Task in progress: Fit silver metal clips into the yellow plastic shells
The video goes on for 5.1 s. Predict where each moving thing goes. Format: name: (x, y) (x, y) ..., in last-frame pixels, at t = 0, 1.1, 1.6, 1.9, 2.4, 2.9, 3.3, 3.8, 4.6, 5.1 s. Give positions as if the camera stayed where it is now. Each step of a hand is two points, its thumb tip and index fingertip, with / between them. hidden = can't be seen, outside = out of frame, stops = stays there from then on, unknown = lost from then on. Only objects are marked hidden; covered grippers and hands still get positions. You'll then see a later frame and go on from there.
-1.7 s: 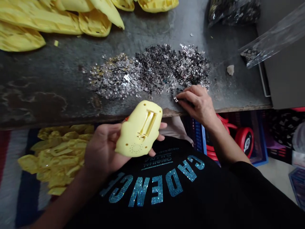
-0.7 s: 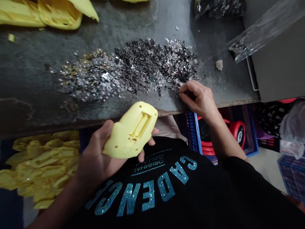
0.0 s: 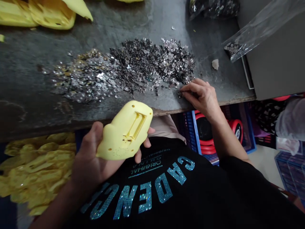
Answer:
yellow plastic shell: (126, 131) (129, 132) (125, 100) (120, 89) (110, 68) stops
silver metal clip: (180, 94) (169, 92) (175, 93) (177, 97) (170, 95) (163, 100) (164, 101) (165, 100) (162, 109) (155, 109)
left hand: (92, 118)/(144, 118) (98, 123)/(144, 118) (117, 117)/(123, 99) unknown
right hand: (184, 92)/(180, 93) (175, 95)/(170, 94) (178, 98)/(174, 96) (178, 101)/(176, 98) (174, 103)/(171, 99) (163, 107)/(165, 101) (165, 106)/(167, 107) (166, 105)/(170, 105) (164, 102)/(167, 106) (150, 120)/(161, 114)

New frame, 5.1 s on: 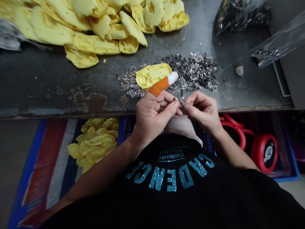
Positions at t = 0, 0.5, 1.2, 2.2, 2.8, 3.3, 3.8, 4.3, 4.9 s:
yellow plastic shell: (152, 74) (152, 74) (152, 74) (152, 74) (152, 74) (152, 74) (152, 74) (152, 74) (159, 73)
silver metal clip: (182, 103) (175, 105) (177, 102) (181, 110) (177, 110) (176, 109) (172, 108) (180, 107) (194, 97)
left hand: (178, 102)/(177, 106) (178, 103)/(170, 106) (176, 104)/(174, 107) (177, 115)/(176, 115) (177, 110)/(174, 111) (180, 112)/(174, 106) (173, 108)/(166, 105) (178, 105)/(176, 105) (162, 85)/(157, 58)
right hand: (178, 110)/(185, 109) (176, 111)/(175, 108) (178, 105)/(181, 107) (182, 107)/(184, 107) (182, 111)/(181, 113) (177, 111)/(178, 113) (183, 107)/(184, 103) (184, 107)/(182, 101) (194, 101)/(195, 99)

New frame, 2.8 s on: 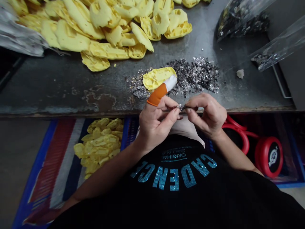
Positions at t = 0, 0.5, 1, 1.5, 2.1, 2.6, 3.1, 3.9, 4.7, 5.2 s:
yellow plastic shell: (158, 78) (158, 78) (158, 78) (158, 78) (164, 76) (150, 84) (158, 125) (162, 129) stops
silver metal clip: (182, 108) (181, 108) (177, 107) (184, 106) (196, 98) (197, 96) (174, 109) (170, 111) (170, 112) (172, 113)
left hand: (181, 108)/(179, 109) (184, 110)/(178, 104) (178, 106)/(172, 103) (182, 105)/(180, 104) (167, 87)/(163, 62) (150, 69)/(161, 69) (152, 108)/(173, 114) (157, 110)/(176, 117) (156, 110)/(176, 113) (160, 111)/(177, 113)
right hand: (186, 109)/(185, 110) (182, 109)/(182, 111) (187, 105)/(188, 102) (188, 107)/(186, 101) (196, 101)/(197, 99) (199, 98)/(198, 97) (175, 113)/(176, 111) (174, 116)/(170, 114) (179, 120)/(168, 114) (176, 115)/(176, 115)

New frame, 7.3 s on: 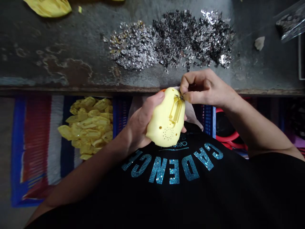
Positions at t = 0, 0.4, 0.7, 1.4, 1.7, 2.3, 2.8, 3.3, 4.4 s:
yellow plastic shell: (167, 118) (167, 118) (166, 118) (169, 120) (171, 120) (166, 118) (163, 109) (164, 108) (179, 99)
silver metal clip: (182, 97) (182, 97) (181, 98) (185, 100) (185, 100) (176, 99) (168, 91) (169, 89) hidden
left hand: (178, 90)/(183, 106) (175, 89)/(181, 103) (174, 90)/(183, 105) (176, 93)/(184, 105) (179, 95)/(180, 101) (169, 94)/(179, 94) (156, 89)/(169, 89) (155, 86)/(170, 88) unknown
right hand: (181, 101)/(185, 96) (179, 101)/(185, 96) (180, 101)/(186, 97) (184, 103)/(190, 98) (187, 103)/(191, 100) (182, 100)/(183, 103) (180, 103)/(167, 94) (179, 104)/(169, 91) (181, 99)/(179, 89)

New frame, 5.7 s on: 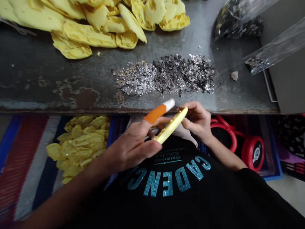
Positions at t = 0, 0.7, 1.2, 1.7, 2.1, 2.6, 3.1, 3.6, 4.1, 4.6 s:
yellow plastic shell: (172, 127) (123, 112) (140, 114) (150, 116) (158, 124) (158, 129) (160, 129) (162, 127) (161, 129) (162, 127)
silver metal clip: hidden (177, 92) (176, 93) (179, 100) (163, 115) (165, 119) (163, 119) (165, 119) (167, 120) (168, 119)
left hand: (161, 142)/(168, 123) (109, 125)/(134, 100) (113, 105)/(147, 98) (128, 101)/(161, 105) (145, 106)/(168, 108) (150, 110)/(172, 116) (153, 108)/(174, 114) (152, 108)/(175, 110) (152, 109)/(176, 107) (153, 113)/(170, 108)
right hand: (176, 121)/(178, 111) (179, 97)/(177, 95) (177, 93)/(176, 94) (180, 101)/(179, 100) (166, 119)/(165, 117) (169, 122)/(169, 121) (169, 125)/(167, 124) (174, 126)/(165, 122) (175, 129)/(165, 124) (173, 122)/(171, 120)

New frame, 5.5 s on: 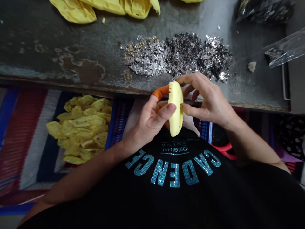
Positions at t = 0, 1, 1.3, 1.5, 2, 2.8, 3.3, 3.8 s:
yellow plastic shell: (175, 108) (187, 107) (162, 108) (142, 107) (131, 98) (160, 112) (169, 114) (170, 114)
silver metal clip: hidden hidden hidden hidden (173, 82) (167, 98) (176, 101) (175, 101)
left hand: (170, 103)/(175, 90) (185, 128)/(185, 100) unknown
right hand: (176, 110)/(174, 88) (191, 117)/(207, 87) (167, 109)/(169, 86) (163, 89)/(158, 79) (173, 84)/(173, 85) (167, 100)/(171, 103) (176, 102)/(178, 105) (176, 103)/(178, 105)

